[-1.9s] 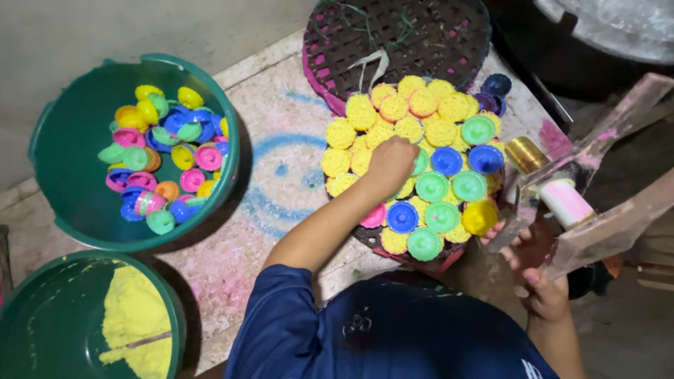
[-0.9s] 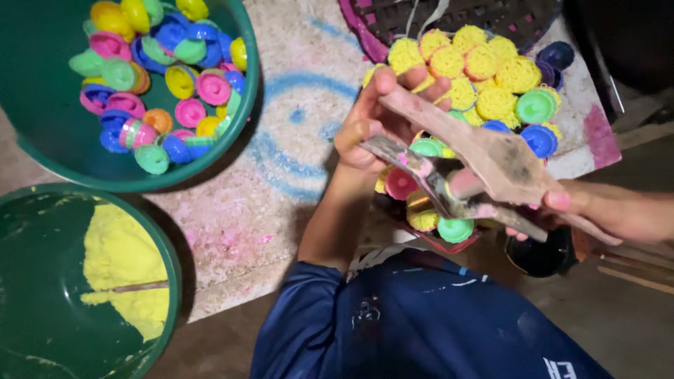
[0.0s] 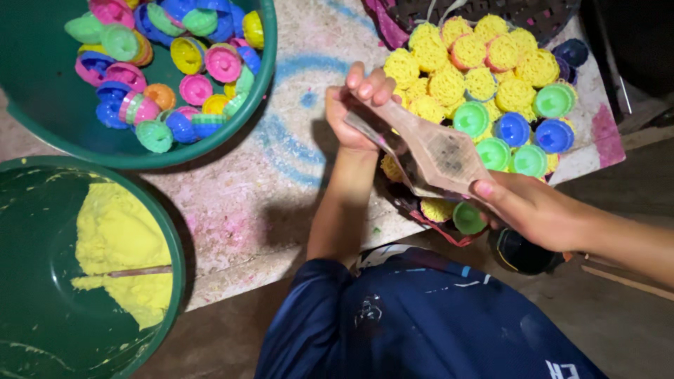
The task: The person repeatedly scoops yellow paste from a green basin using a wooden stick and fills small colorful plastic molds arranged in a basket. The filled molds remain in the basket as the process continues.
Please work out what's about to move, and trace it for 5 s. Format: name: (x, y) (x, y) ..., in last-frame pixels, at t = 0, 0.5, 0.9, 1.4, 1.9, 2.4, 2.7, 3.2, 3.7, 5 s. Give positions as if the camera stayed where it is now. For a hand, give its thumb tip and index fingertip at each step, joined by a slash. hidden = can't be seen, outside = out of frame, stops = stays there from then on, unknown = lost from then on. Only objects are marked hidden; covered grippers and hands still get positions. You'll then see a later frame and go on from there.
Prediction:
wooden dough press with brass tube: (437, 158) (439, 151) (448, 145) (472, 134) (545, 151) (567, 177) (571, 180) (553, 170) (481, 116) (464, 113)
left hand: (337, 92)/(352, 91) (345, 78)/(358, 79) (353, 71)/(366, 71) (404, 119)/(414, 112) (407, 200)/(400, 185) (412, 197)/(398, 186) (408, 196)/(402, 191) (399, 157)/(408, 137) (372, 46)/(398, 58) (379, 45)/(391, 59)
right hand: (480, 181)/(479, 205) (474, 172)/(483, 191) (482, 167)/(488, 190) (520, 174)/(508, 186) (576, 220)/(528, 185) (581, 252)/(538, 227) (585, 256)/(538, 222) (582, 235)/(526, 202) (518, 124)/(524, 171) (504, 121)/(507, 151)

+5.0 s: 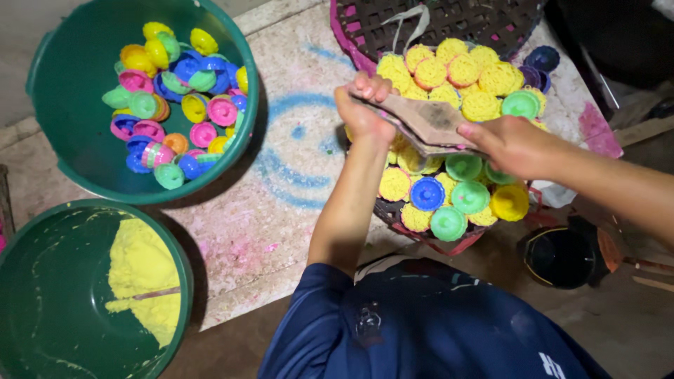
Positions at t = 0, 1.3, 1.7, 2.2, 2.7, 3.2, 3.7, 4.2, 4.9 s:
wooden dough press with brass tube: (430, 126) (467, 86) (407, 354) outside outside outside outside outside outside
wooden scooping stick: (146, 297) (146, 297) (146, 297) (146, 297) (148, 289) (151, 281) (188, 297) (136, 304) (156, 330)
left hand: (347, 81)/(359, 90) (390, 170)/(397, 135) (456, 311)/(471, 276) outside outside outside outside outside outside
right hand: (463, 128)/(476, 155) (510, 103)/(506, 128) (477, 352)/(468, 283) outside outside (124, 325)/(115, 321) (147, 343)/(142, 340) outside/(93, 339) outside

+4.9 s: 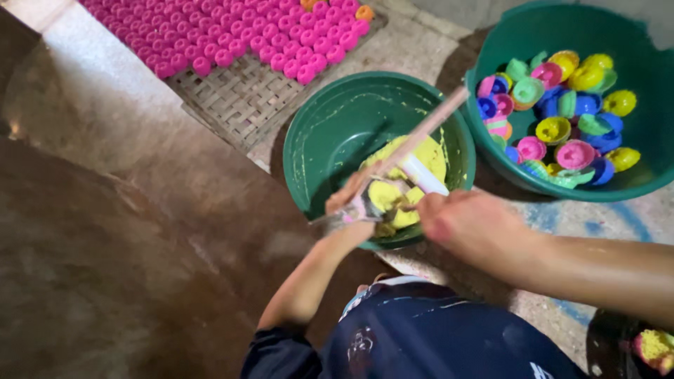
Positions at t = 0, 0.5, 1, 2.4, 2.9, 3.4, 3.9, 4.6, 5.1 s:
wooden dough press with brass tube: (381, 184) (370, 169) (350, 144) outside outside outside outside outside outside
wooden scooping stick: (411, 203) (412, 195) (392, 189) (367, 160) stops
round woven basket of molds: (640, 345) (640, 345) (640, 345) (640, 345) (640, 345) (664, 357) outside stops
left hand: (387, 188)/(375, 151) (382, 165)/(364, 138) (361, 150)/(350, 130) outside outside (564, 311)/(571, 273) (622, 248)/(619, 232) outside outside
right hand: (447, 224)/(442, 214) (459, 216)/(452, 205) (426, 213)/(415, 186) outside outside outside outside outside outside

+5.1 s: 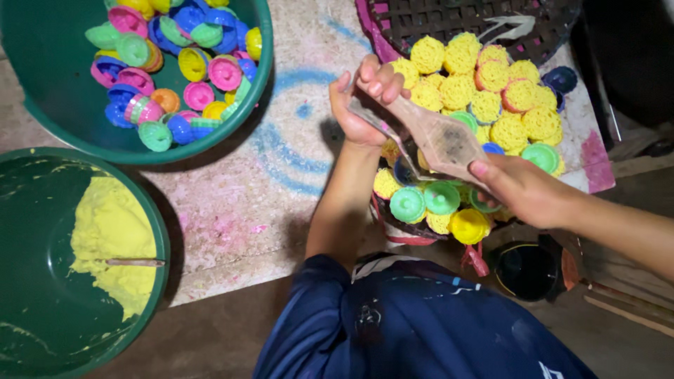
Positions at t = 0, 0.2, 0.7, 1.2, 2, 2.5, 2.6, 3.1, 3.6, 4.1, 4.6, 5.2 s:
wooden dough press with brass tube: (442, 145) (442, 148) (446, 139) (462, 128) (510, 121) (505, 115) (505, 118) (498, 120) (507, 108) (513, 95) (548, 91) (461, 299)
left hand: (344, 77)/(363, 81) (346, 82)/(366, 85) (356, 67)/(375, 71) (367, 54)/(386, 57) (450, 119)/(445, 69) (439, 26)/(444, 48) (437, 34)/(442, 54) (440, 36)/(442, 56) (445, 25)/(446, 43) (452, 6)/(457, 24) (452, 85)/(446, 77) (487, 280)/(493, 248)
right hand: (478, 163)/(481, 192) (476, 163)/(482, 201) (479, 153)/(487, 192) (492, 145)/(495, 178) (550, 146)/(524, 186) (542, 132)/(529, 165) (538, 134)/(530, 166) (535, 136)/(531, 164) (543, 125)/(539, 147) (551, 120)/(551, 136) (582, 121)/(564, 140) (549, 362)/(574, 297)

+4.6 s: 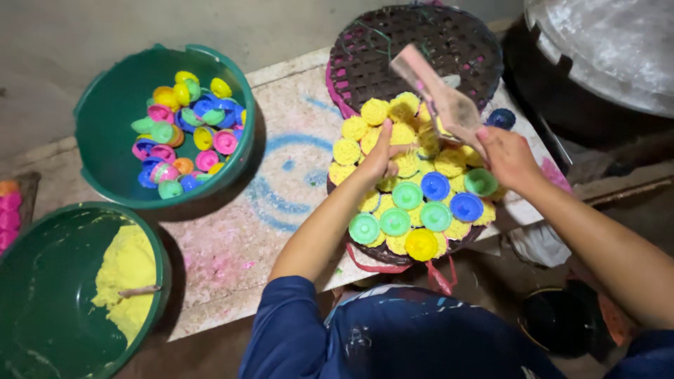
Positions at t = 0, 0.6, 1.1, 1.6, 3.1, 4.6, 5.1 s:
wooden dough press with brass tube: (453, 116) (372, 246) outside outside (32, 356) (44, 346) outside
wooden scooping stick: (131, 293) (131, 293) (131, 293) (131, 293) (117, 276) (108, 316) (127, 315)
left hand: (387, 123)/(393, 123) (402, 241)/(398, 212) outside outside (60, 352)/outside (69, 335)/(7, 332) (17, 334)/outside
right hand: (480, 132)/(480, 151) (422, 269)/(424, 215) outside/(288, 378) (14, 311)/outside (107, 260)/(109, 257) (71, 334)/(58, 333) (107, 330)/(68, 330)

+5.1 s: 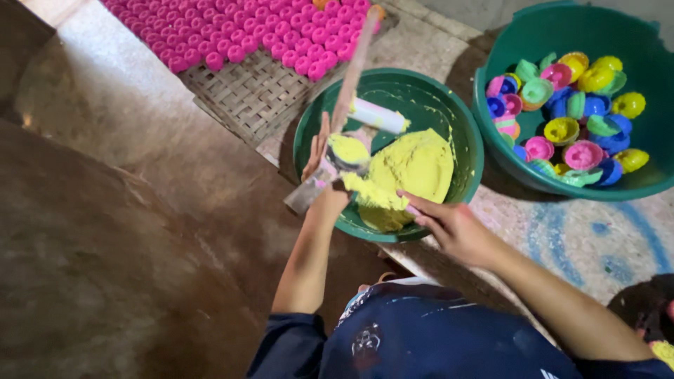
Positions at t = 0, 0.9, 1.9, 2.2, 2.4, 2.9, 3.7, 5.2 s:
wooden dough press with brass tube: (348, 142) (463, 193) outside outside outside outside outside outside
wooden scooping stick: (388, 199) (352, 179) stops
left hand: (364, 151)/(345, 126) (436, 246)/(453, 233) outside outside outside (672, 249)/outside outside (626, 368)/(668, 329)
right hand: (419, 219)/(405, 191) (532, 186)/(534, 118) outside outside outside outside outside outside

